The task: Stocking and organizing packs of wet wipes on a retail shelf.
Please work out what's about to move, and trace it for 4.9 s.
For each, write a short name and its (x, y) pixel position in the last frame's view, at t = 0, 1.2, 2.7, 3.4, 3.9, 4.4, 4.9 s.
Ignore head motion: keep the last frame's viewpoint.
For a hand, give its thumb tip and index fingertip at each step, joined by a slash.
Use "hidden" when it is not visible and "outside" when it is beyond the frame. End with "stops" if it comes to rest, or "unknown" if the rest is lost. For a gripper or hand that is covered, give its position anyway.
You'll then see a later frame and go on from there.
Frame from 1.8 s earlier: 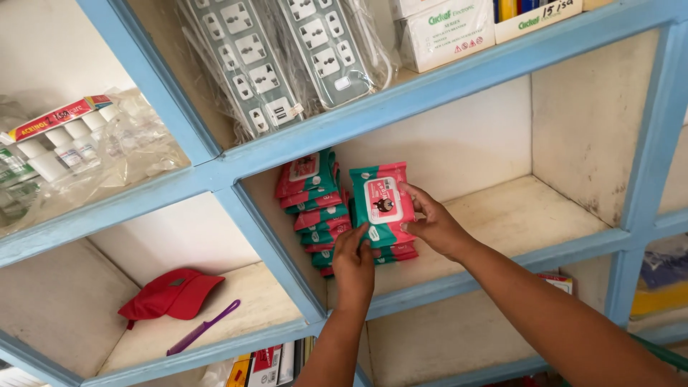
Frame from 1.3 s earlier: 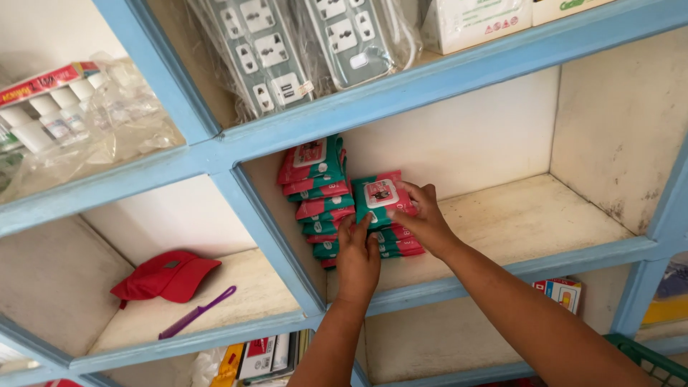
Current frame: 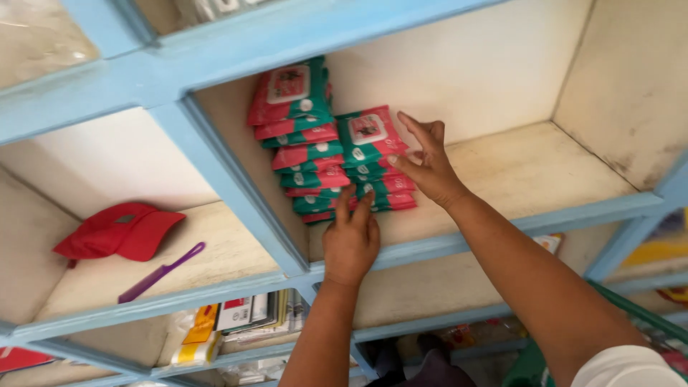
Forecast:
pink and teal wet wipes pack: hidden (613, 339) (415, 341) (443, 336) (457, 334) (467, 337) (441, 346)
left hand: (371, 218)/(370, 194) (382, 212)/(384, 204) (395, 339)/(410, 319) (405, 344)/(425, 333) (423, 359)/(432, 354) (429, 368)/(434, 375) (427, 367)/(426, 338)
right hand: (389, 161)/(399, 115) (602, 357)/(607, 316) (413, 348)/(414, 300) (454, 310)/(450, 304) (491, 292)/(476, 288) (499, 293)/(484, 290) (454, 378)/(452, 324)

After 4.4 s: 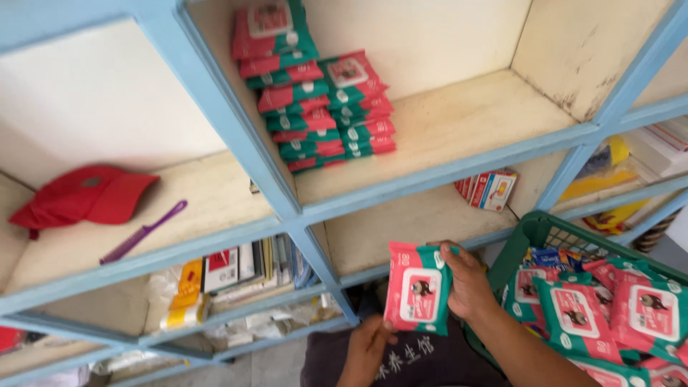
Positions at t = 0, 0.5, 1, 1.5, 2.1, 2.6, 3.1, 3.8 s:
pink and teal wet wipes pack: (419, 290) (397, 301) (392, 226) (388, 209) (381, 164) (341, 119) (333, 105) (327, 99)
left hand: (388, 322)/(392, 328) (386, 322)/(384, 297) (385, 251)/(377, 227) (382, 245)/(366, 214) (379, 206)/(374, 172) (345, 146)/(337, 119) (351, 167)/(338, 135) (341, 226)/(346, 211)
right hand: (445, 248)/(432, 246) (409, 327)/(406, 281) (411, 258)/(404, 228) (411, 239)/(403, 207) (413, 194)/(400, 167) (370, 134)/(358, 111) (360, 117)/(352, 92) (353, 112)/(347, 84)

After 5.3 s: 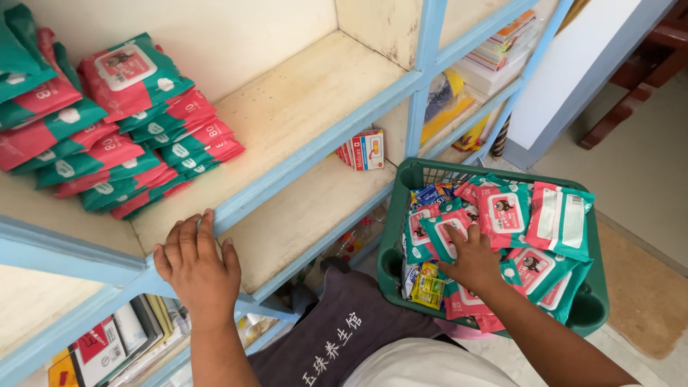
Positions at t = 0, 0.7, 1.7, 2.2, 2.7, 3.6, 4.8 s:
pink and teal wet wipes pack: (451, 233) (454, 236) (294, 244) (272, 280) (278, 263) (152, 131) (82, 74)
left hand: (226, 243)/(206, 214) (227, 245)/(208, 215) (290, 295)/(278, 267) (280, 324)/(261, 273) (276, 304)/(260, 257) (157, 202)/(125, 162) (239, 227)/(232, 200)
right hand: (439, 269)/(448, 225) (444, 261)/(455, 225) (308, 278)/(300, 227) (297, 313)/(278, 274) (313, 285)/(290, 251) (204, 150)/(175, 114) (159, 99)/(121, 60)

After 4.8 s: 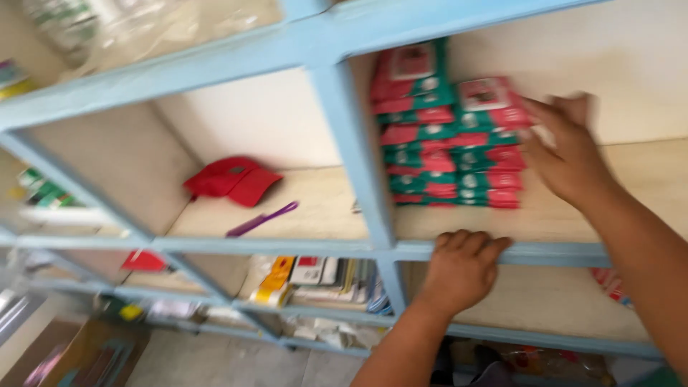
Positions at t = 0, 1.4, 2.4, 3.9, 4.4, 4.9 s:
left hand: (492, 265)/(507, 242) (475, 234)/(496, 206) (482, 235)/(500, 204) (487, 241)/(514, 212) stops
right hand: (521, 138)/(522, 102) (525, 228)/(528, 213) (518, 237)/(534, 207) (542, 237)/(552, 221) stops

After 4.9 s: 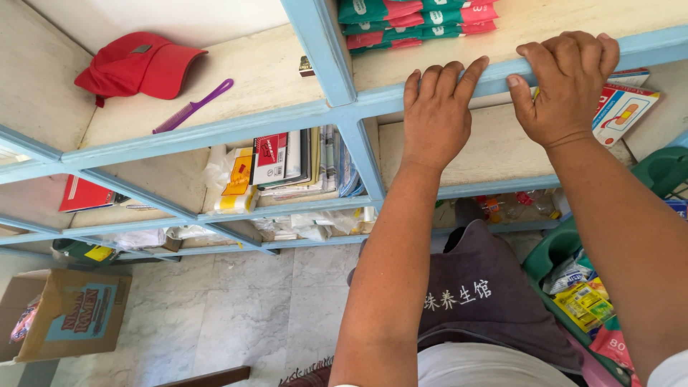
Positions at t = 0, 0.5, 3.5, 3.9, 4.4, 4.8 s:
left hand: (453, 102)/(482, 56) (454, 101)/(483, 57) (472, 88)/(493, 45) (463, 98)/(488, 57) (469, 97)/(493, 58) (474, 94)/(497, 49)
right hand: (513, 82)/(524, 59) (514, 81)/(526, 58) (516, 82)/(535, 45) (620, 193)/(623, 179) (662, 265)/outside (663, 265)/(672, 239)

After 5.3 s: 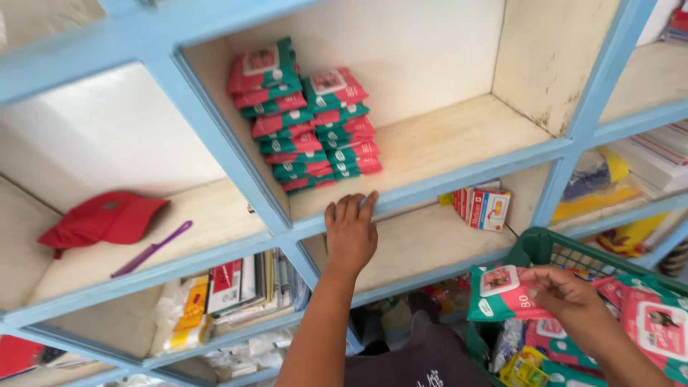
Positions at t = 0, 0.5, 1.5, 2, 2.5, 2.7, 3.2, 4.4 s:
pink and teal wet wipes pack: (505, 289) (420, 187) (330, 91) (323, 92) (328, 96) (350, 106) stops
left hand: (369, 226)/(373, 195) (381, 236)/(381, 198) (312, 142)/(304, 112) (311, 145)/(304, 117) (335, 229)/(340, 212) (342, 279)/(351, 260) (333, 353)/(345, 343) outside/(378, 379)
right hand: (530, 291)/(524, 281) (440, 196)/(431, 185) (348, 99)/(336, 94) (337, 129)/(320, 102) (333, 145)/(319, 105) (363, 166)/(354, 124) (647, 338)/(658, 317) (637, 374)/(672, 354)

